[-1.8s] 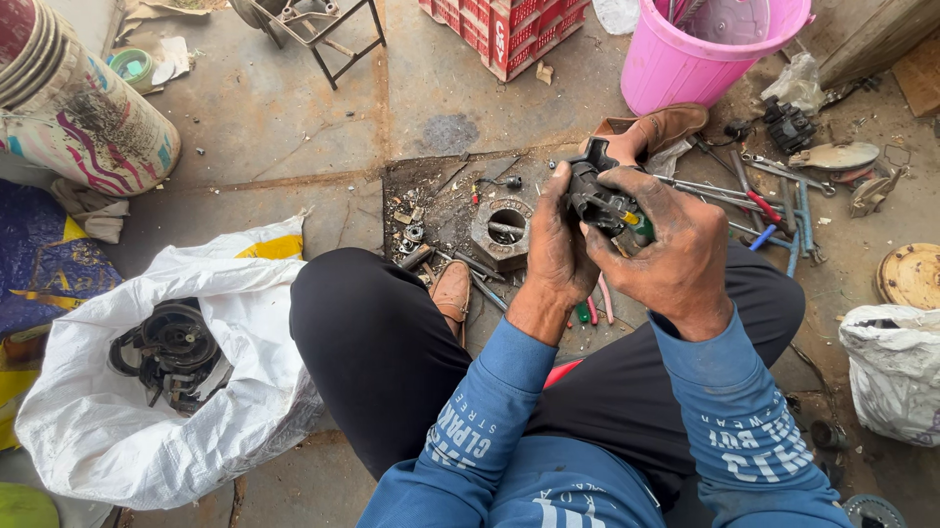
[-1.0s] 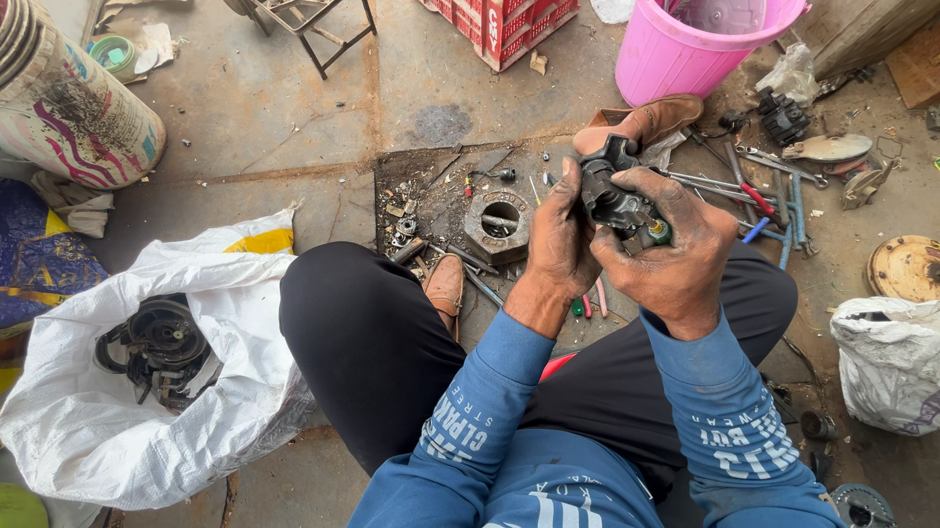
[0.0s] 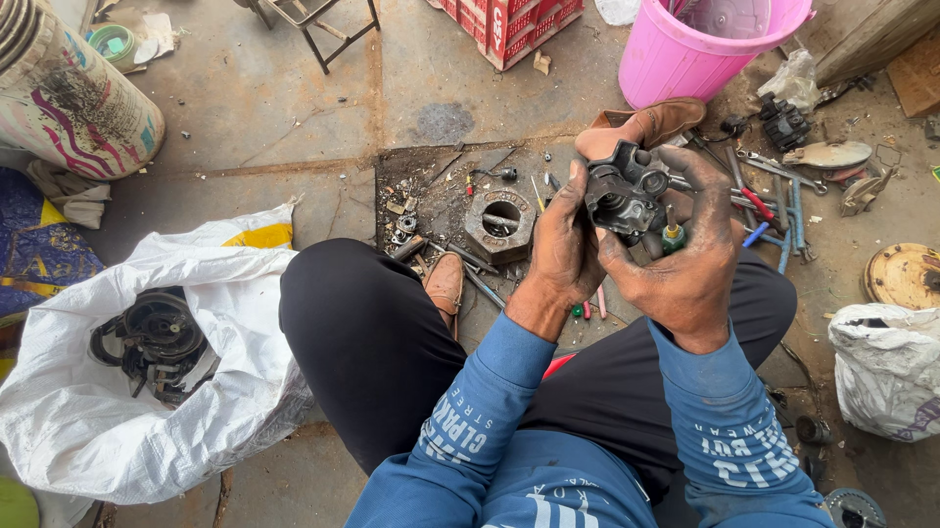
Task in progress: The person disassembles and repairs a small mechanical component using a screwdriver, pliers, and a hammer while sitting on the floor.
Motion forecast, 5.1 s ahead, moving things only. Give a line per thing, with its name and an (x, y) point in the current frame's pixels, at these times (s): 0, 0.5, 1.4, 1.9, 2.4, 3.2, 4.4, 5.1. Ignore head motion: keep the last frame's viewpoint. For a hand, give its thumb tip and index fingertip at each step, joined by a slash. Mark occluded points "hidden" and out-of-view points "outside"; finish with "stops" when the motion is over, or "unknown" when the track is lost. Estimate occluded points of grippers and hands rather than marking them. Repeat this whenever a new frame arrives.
black ignition lock assembly: (624, 195) (622, 199) (647, 201) (647, 203) (633, 203) (598, 198) (633, 261) (569, 245)
green-handled screwdriver with yellow sleeve: (673, 235) (673, 251) (712, 241) (712, 242) (682, 247) (646, 276) (739, 236) (642, 222)
left hand: (572, 155)/(636, 127) (567, 155)/(637, 128) (589, 176)/(641, 144) (596, 199)/(634, 148) (619, 213)/(647, 163) (569, 200)/(609, 127) (632, 278)/(670, 249) (563, 258)/(584, 248)
right hand: (600, 228)/(668, 151) (592, 243)/(661, 163) (629, 244)/(691, 179) (633, 241)/(685, 183) (616, 242)/(690, 202) (641, 287)/(655, 265) (769, 229)/(759, 219) (732, 240)/(733, 228)

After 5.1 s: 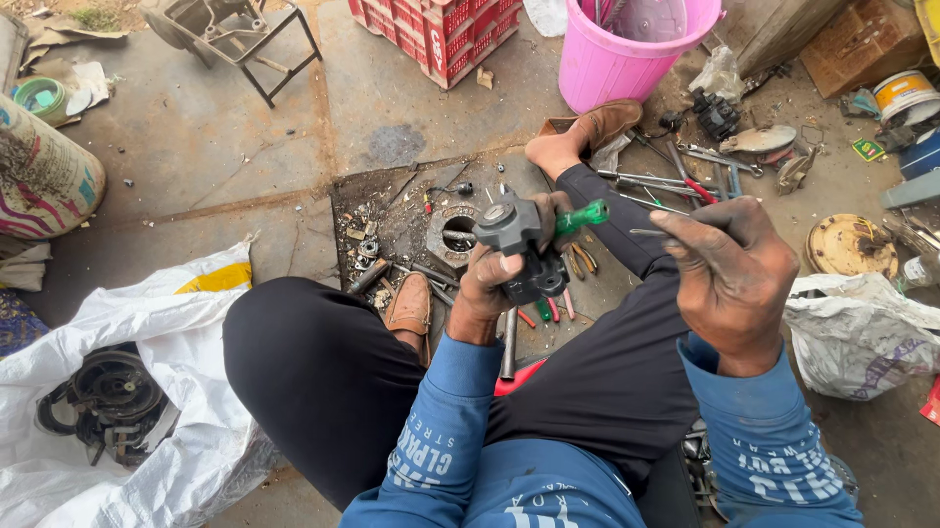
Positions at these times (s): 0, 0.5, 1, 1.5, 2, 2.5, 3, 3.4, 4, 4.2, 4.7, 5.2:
black ignition lock assembly: (520, 246) (546, 245) (559, 249) (552, 248) (550, 248) (566, 246) (573, 255) (546, 229) (575, 221) (578, 219) stops
green-handled screwdriver with yellow sleeve: (587, 217) (627, 221) (632, 224) (634, 231) (632, 233) (640, 238) (713, 212) (711, 256) (629, 302) (624, 303) (618, 297) (605, 286)
left hand: (514, 260)/(536, 248) (550, 278)/(560, 240) (570, 295)/(568, 215) (559, 287)/(563, 212) (554, 285)/(568, 215) (572, 279)/(584, 215) (569, 290)/(600, 217) (521, 215)/(589, 204) (553, 214)/(597, 202) (555, 214)/(585, 183) (541, 207)/(600, 205) (545, 216)/(610, 220)
right hand: (673, 225)/(672, 214) (706, 217)/(667, 200) (678, 230)/(704, 207) (708, 223)/(726, 207) (690, 230)/(703, 218) (680, 243)/(688, 228) (676, 218)/(674, 203) (697, 270)/(686, 241) (624, 311)/(630, 275) (617, 309)/(622, 271) (608, 306)/(619, 273) (600, 295)/(622, 281)

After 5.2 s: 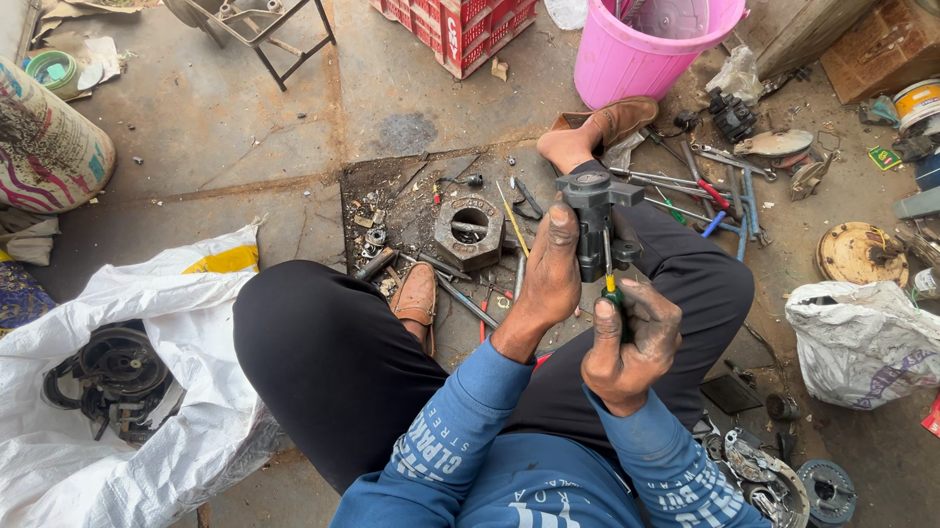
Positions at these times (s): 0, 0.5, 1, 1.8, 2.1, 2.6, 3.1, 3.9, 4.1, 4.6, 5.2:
black ignition lock assembly: (593, 217) (589, 216) (584, 210) (571, 213) (565, 198) (573, 209) (570, 198) (568, 193) (572, 200) (569, 197) (596, 200)
green-handled screwdriver with yellow sleeve: (611, 289) (609, 292) (605, 282) (644, 270) (629, 263) (606, 282) (626, 262) (604, 268) (631, 258) (649, 249) (659, 244)
left hand: (556, 216)/(619, 223) (567, 219)/(617, 229) (565, 220)/(609, 217) (565, 228)/(580, 203) (585, 240)/(576, 203) (614, 263)/(579, 224) (608, 249)/(583, 198) (615, 253)/(588, 201) (612, 256)/(587, 200) (609, 245)/(576, 176) (618, 262)/(618, 217)
right hand: (607, 298)/(629, 284) (601, 291)/(619, 270) (602, 294)/(621, 282) (653, 286)/(654, 266) (636, 277)/(643, 261) (598, 282)/(613, 271) (632, 271)/(628, 248) (605, 271)/(622, 256) (639, 267)/(635, 245) (662, 254)/(647, 226) (662, 251)/(654, 224)

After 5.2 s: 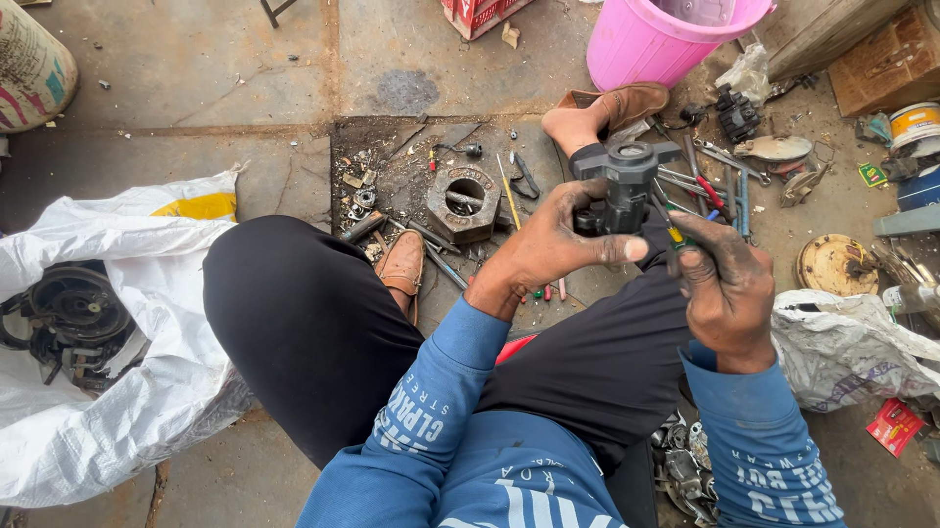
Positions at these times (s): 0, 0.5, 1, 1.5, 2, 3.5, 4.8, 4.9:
black ignition lock assembly: (623, 186) (619, 201) (620, 203) (613, 192) (624, 175) (621, 167) (603, 168) (615, 176)
green-handled screwdriver with yellow sleeve: (679, 239) (702, 238) (710, 232) (704, 263) (683, 243) (655, 233) (672, 224) (694, 244)
left hand: (641, 253)/(639, 207) (626, 243)/(637, 213) (611, 233)/(630, 202) (602, 202)/(626, 186) (636, 240)/(626, 178) (634, 220)/(600, 158) (625, 220)/(598, 158) (623, 231)/(615, 160)
right hand: (682, 247)/(676, 218) (703, 243)/(693, 214) (716, 242)/(706, 210) (699, 270)/(703, 233) (684, 265)/(687, 229) (651, 232)/(661, 206) (694, 255)/(685, 216) (696, 255)/(687, 218)

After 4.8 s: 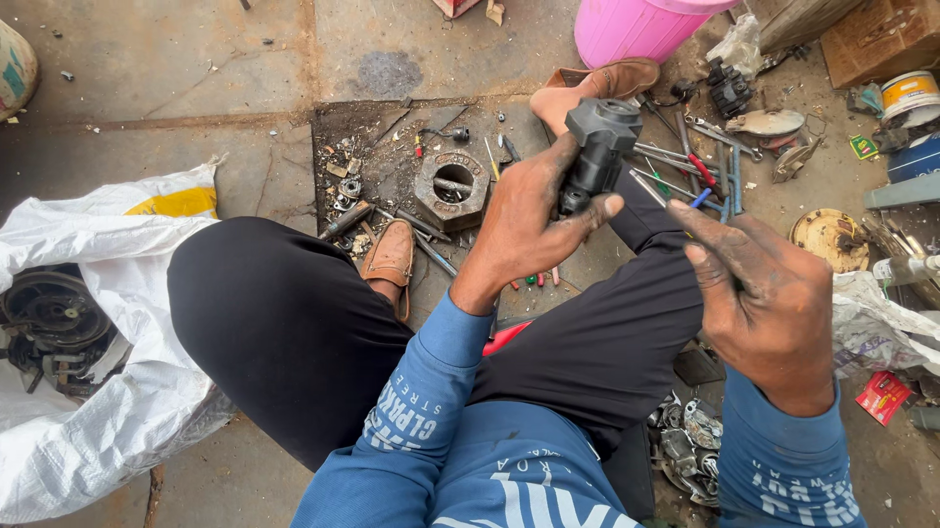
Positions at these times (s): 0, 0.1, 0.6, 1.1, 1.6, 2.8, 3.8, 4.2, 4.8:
black ignition lock assembly: (596, 151) (609, 159) (600, 178) (603, 190) (607, 177) (610, 195) (618, 197) (625, 201) (613, 191)
green-handled screwdriver with yellow sleeve: (670, 210) (693, 230) (678, 252) (673, 228) (656, 221) (676, 227) (705, 232) (689, 223) (667, 215)
left hand: (620, 205)/(590, 140) (618, 217)/(609, 142) (604, 242)/(607, 187) (608, 249)/(604, 183) (629, 246)/(616, 193) (636, 265)/(626, 204) (642, 265)/(625, 206) (646, 268)/(632, 200) (642, 253)/(612, 154)
right hand: (693, 241)/(683, 201) (695, 242)/(686, 203) (692, 263)/(673, 227) (713, 265)/(676, 222) (671, 257)/(653, 217) (685, 247)/(680, 221) (705, 236)/(672, 210) (720, 258)/(694, 223) (671, 233)/(667, 207)

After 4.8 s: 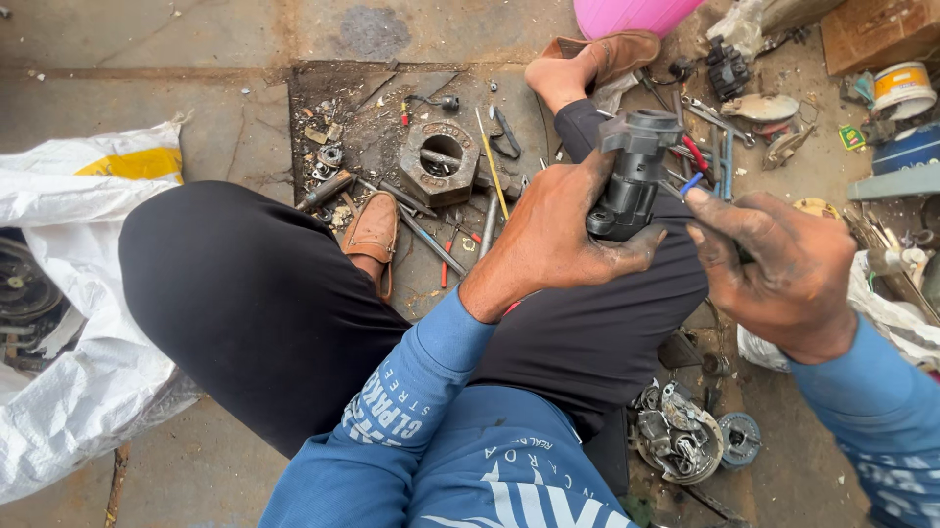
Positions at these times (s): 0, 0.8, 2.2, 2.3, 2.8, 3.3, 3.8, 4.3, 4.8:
black ignition lock assembly: (633, 172) (661, 176) (509, 92) (542, 92) (634, 137) (645, 156) (630, 151) (637, 175) (631, 170)
green-handled screwdriver with yellow sleeve: (690, 202) (771, 206) outside outside (774, 177) (767, 186) (759, 204) (727, 206) (725, 214)
left hand: (659, 241)/(635, 131) (659, 222)/(647, 153) (575, 109)/(497, 72) (598, 123)/(536, 75) (657, 176)/(645, 102) (657, 191)/(658, 119) (648, 190)/(657, 118) (649, 218)/(668, 142) (665, 217)/(653, 137)
right hand: (691, 222)/(693, 194) (730, 222)/(788, 174) outside outside (689, 176)/(727, 114) (688, 170)/(715, 130) (731, 217)/(750, 168) (766, 265)/(748, 211) (733, 253)/(735, 197)

